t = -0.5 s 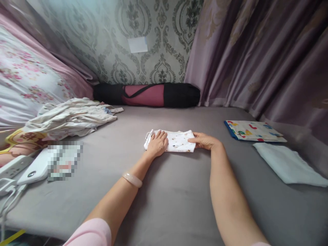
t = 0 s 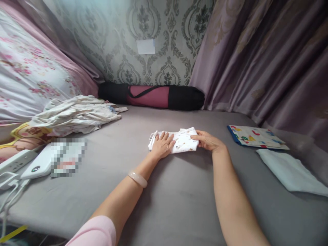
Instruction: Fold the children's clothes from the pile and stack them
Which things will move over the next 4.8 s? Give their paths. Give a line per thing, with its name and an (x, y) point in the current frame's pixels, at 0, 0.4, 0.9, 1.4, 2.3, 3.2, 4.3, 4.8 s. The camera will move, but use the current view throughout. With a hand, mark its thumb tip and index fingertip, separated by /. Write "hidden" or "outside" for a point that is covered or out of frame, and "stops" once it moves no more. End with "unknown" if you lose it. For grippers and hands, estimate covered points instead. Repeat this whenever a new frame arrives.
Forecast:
white child's garment with small dark prints: (174, 141) (167, 139) (161, 142) (159, 142) (159, 140) (158, 140) (161, 140) (163, 139)
left hand: (174, 142)/(173, 135) (173, 144)/(173, 136) (153, 133)/(156, 133) (152, 136)/(151, 146) (153, 141)/(151, 143) (145, 139)/(147, 136) (156, 136)/(149, 140) (158, 138)/(151, 143)
right hand: (190, 137)/(186, 133) (172, 131)/(171, 130) (161, 133)/(161, 133) (153, 133)/(155, 138) (163, 132)/(159, 129) (153, 141)/(149, 134) (150, 165)/(144, 161) (165, 153)/(164, 146)

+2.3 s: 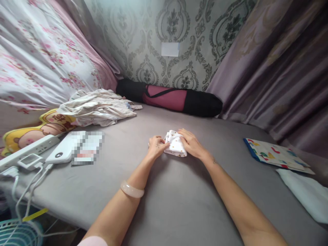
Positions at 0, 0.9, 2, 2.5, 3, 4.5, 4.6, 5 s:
white child's garment with small dark prints: (175, 143) (174, 144) (175, 144) (178, 144) hidden (185, 143) (183, 142) (178, 140)
left hand: (169, 144)/(166, 146) (160, 140)/(162, 138) (171, 139)/(162, 142) (172, 141)/(164, 145) unknown
right hand: (181, 137)/(176, 133) (169, 144)/(165, 137) (169, 169)/(161, 164) (182, 159)/(180, 151) (202, 147)/(191, 151) (212, 144)/(197, 148) (212, 144)/(197, 148) (215, 144)/(198, 147)

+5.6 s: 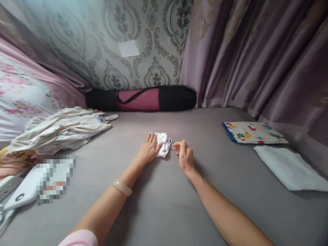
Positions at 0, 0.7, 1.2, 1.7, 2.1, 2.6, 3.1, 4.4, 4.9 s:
white child's garment with small dark prints: (161, 144) (139, 150) (126, 151) (137, 148) (189, 152) (246, 131) hidden (253, 128) hidden
left hand: (161, 144)/(156, 136) (147, 142)/(146, 141) (154, 143)/(152, 143) (154, 142)/(154, 134) (162, 145)/(160, 139) (163, 149)/(156, 140) stops
right hand: (184, 141)/(173, 147) (167, 151)/(163, 148) (161, 147)/(164, 144) (163, 141)/(161, 141) (179, 143)/(180, 146) (252, 129)/(248, 131) unknown

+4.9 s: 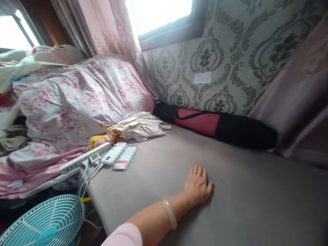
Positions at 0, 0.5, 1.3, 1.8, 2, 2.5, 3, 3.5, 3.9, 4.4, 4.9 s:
pale pink patterned long-sleeved child's shirt: (137, 125) (137, 125) (138, 124) (141, 125) (142, 125) (155, 123) (176, 140) (195, 162) (206, 179) (210, 183) (216, 188)
left hand: (215, 183)/(205, 171) (212, 183)/(204, 171) (129, 127)/(128, 125) unknown

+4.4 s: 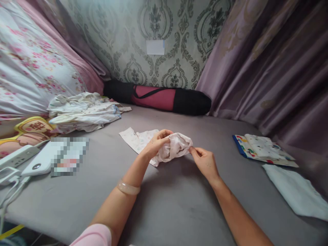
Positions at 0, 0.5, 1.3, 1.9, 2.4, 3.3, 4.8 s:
pale pink patterned long-sleeved child's shirt: (171, 148) (175, 149) (175, 155) (174, 153) (178, 147) (184, 139) (184, 134)
left hand: (171, 141)/(173, 135) (174, 146)/(177, 139) (179, 147)/(181, 146) (179, 142)/(178, 146) (170, 142)/(169, 139) (170, 117)/(167, 120) (177, 89)/(173, 96)
right hand: (190, 148)/(188, 152) (208, 145)/(212, 141) (184, 149)/(178, 143) (182, 145)/(179, 145) (193, 134)/(191, 136) (206, 128)/(203, 130) (222, 103)/(209, 107)

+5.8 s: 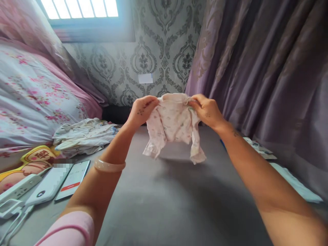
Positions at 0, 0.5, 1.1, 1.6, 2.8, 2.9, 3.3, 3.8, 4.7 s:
pale pink patterned long-sleeved child's shirt: (174, 123) (172, 126) (169, 138) (173, 198) (168, 173) (169, 172) (171, 171) stops
left hand: (159, 103)/(159, 106) (157, 101)/(158, 104) (141, 111)/(144, 103) (154, 140)/(151, 143) (158, 140)/(156, 143) (158, 140)/(156, 142) (176, 145)/(179, 144) (180, 148)/(183, 146) (187, 152)/(185, 145)
right hand: (186, 104)/(186, 107) (189, 100)/(189, 102) (211, 117)/(208, 108) (193, 144)/(192, 147) (178, 143)/(180, 145) (178, 142)/(180, 144) (178, 141)/(181, 143) (192, 146)/(197, 154) (223, 150)/(226, 152)

